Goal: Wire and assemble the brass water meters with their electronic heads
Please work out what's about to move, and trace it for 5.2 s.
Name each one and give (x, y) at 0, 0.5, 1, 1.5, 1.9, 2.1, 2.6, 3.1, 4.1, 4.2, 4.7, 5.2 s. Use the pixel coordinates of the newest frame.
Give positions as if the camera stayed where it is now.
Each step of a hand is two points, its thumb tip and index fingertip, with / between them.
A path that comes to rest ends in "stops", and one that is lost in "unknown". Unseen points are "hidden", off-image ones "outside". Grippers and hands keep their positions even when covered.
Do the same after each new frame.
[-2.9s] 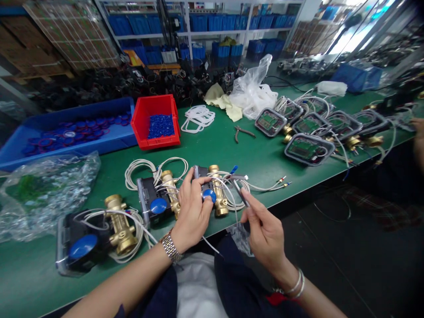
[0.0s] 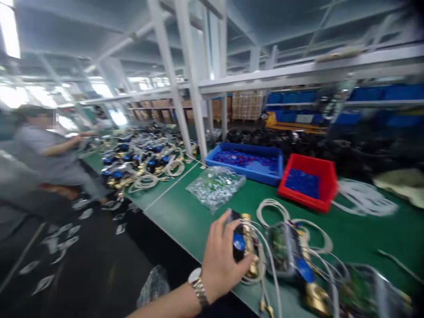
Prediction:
brass water meter with black head and blue cap: (242, 246) (232, 225) (222, 229) (224, 223) (224, 222) (224, 223) (224, 223) (221, 222) (228, 221) (230, 222) (231, 222) (229, 219)
small clear-blue seal with green wire: hidden hidden hidden hidden hidden hidden (226, 175) (220, 188) (238, 200) (238, 202) (236, 205) (232, 200)
left hand: (252, 258)/(242, 225) (237, 245)/(237, 219) (220, 240)/(236, 214) (216, 233)/(236, 211) (216, 232)/(236, 210) (216, 231)/(236, 210) (216, 231)/(237, 210) (216, 188)/(219, 187) (236, 220)/(229, 212) (239, 230)/(231, 212) (238, 233)/(231, 212) (229, 215)/(228, 207)

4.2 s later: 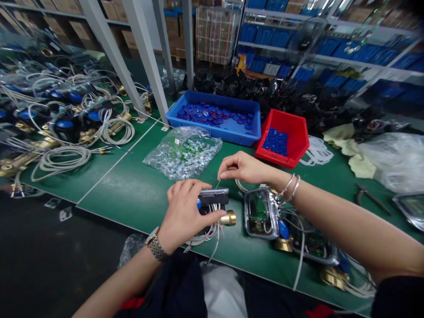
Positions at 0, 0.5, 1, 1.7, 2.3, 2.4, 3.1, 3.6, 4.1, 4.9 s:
small clear-blue seal with green wire: (219, 178) (217, 180) (211, 176) (240, 187) (241, 209) (240, 209) (239, 209) (238, 210) (240, 206) (233, 208)
left hand: (223, 212)/(211, 190) (222, 214)/(211, 190) (211, 197)/(209, 188) (219, 216)/(223, 220) (222, 212)/(222, 217) (223, 212)/(222, 218) (224, 214)/(223, 220) (224, 215)/(223, 221) (223, 209)/(224, 207) (227, 206)/(233, 204)
right hand: (219, 178)/(219, 180) (217, 178)/(216, 182) (215, 177)/(210, 177) (236, 181)/(238, 186) (245, 210)/(236, 199) (245, 210)/(235, 198) (245, 212)/(235, 200) (241, 216)/(234, 202) (244, 207)/(235, 195) (235, 212)/(236, 224)

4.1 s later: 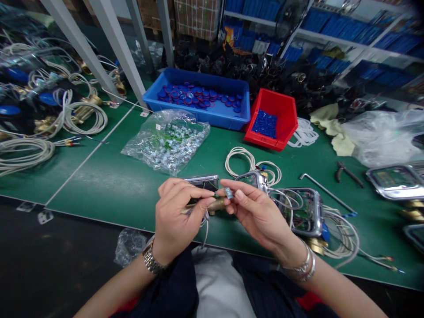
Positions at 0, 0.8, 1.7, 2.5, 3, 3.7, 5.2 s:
small clear-blue seal with green wire: (229, 193) (221, 195) (225, 190) (222, 192) (221, 192) (223, 191) (216, 202)
left hand: (211, 197)/(212, 195) (215, 193)/(221, 191) (210, 197)/(211, 204) (211, 203)/(211, 210) (211, 200)/(213, 207) (212, 198)/(214, 202) (209, 202)/(221, 193)
right hand: (232, 193)/(223, 181) (224, 199)/(226, 210) (227, 195)/(227, 205) (227, 197)/(227, 204) (227, 199)/(225, 204) (229, 197)/(227, 203) (223, 201)/(224, 214)

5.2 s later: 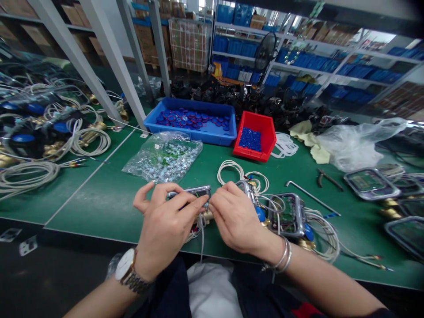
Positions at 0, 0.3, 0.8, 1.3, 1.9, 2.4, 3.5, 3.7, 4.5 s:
brass water meter with black head and blue cap: (199, 201) (199, 201) (199, 203) (198, 208) (198, 207) (201, 208) (200, 208) (194, 206) (191, 207)
small clear-blue seal with green wire: (207, 206) (206, 210) (207, 201) (200, 192) (201, 189) (202, 191) (201, 191) stops
left hand: (201, 206)/(210, 198) (203, 210)/(212, 203) (198, 204)/(204, 198) (195, 192)/(201, 190) (197, 191)/(201, 188) (198, 192)/(201, 189) (197, 192)/(200, 191) (192, 198)/(190, 180) (187, 202)/(186, 185)
right hand: (212, 205)/(214, 217) (211, 207)/(215, 219) (210, 200)/(208, 211) (205, 190)/(203, 197) (204, 188)/(202, 191) (205, 186)/(204, 196) (201, 186)/(205, 197) (191, 166)/(195, 170) (166, 158)/(169, 155)

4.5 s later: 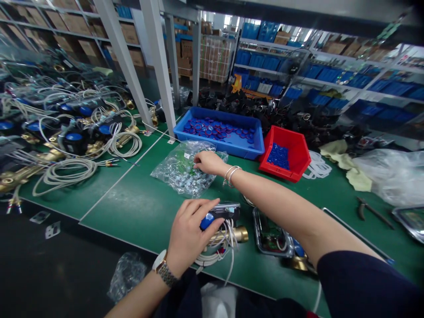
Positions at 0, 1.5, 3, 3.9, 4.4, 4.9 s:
small clear-blue seal with green wire: (195, 164) (216, 191) (202, 193) (251, 218) (249, 220) (245, 223)
left hand: (220, 219)/(220, 200) (202, 209)/(203, 217) (216, 224)/(209, 206) (220, 226)/(220, 229) (228, 232)/(229, 239) (230, 231)/(230, 239)
right hand: (194, 166)/(197, 163) (216, 190)/(217, 192) (212, 198)/(203, 196) (251, 217)/(250, 210) (254, 222)/(247, 209) (252, 221)/(241, 214)

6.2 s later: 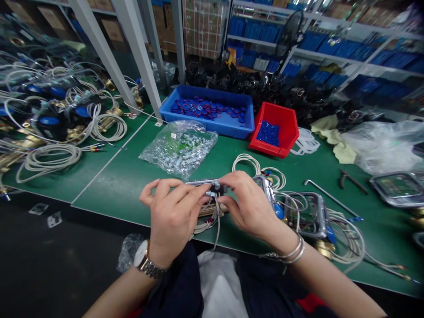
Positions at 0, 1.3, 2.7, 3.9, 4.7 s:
brass water meter with black head and blue cap: (208, 199) (206, 204) (202, 201) (153, 193) (149, 188)
brass water meter with black head and blue cap: (266, 194) (266, 194) (266, 194) (230, 210) (221, 204)
small clear-blue seal with green wire: (215, 188) (204, 184) (196, 180) hidden hidden
left hand: (206, 197)/(213, 186) (200, 187)/(203, 183) (197, 186)/(199, 187) (146, 190)/(136, 172) (216, 211)/(227, 191)
right hand: (217, 198)/(214, 186) (205, 181)/(209, 189) (199, 185)/(200, 183) (223, 220)/(238, 191) (190, 140)/(191, 137)

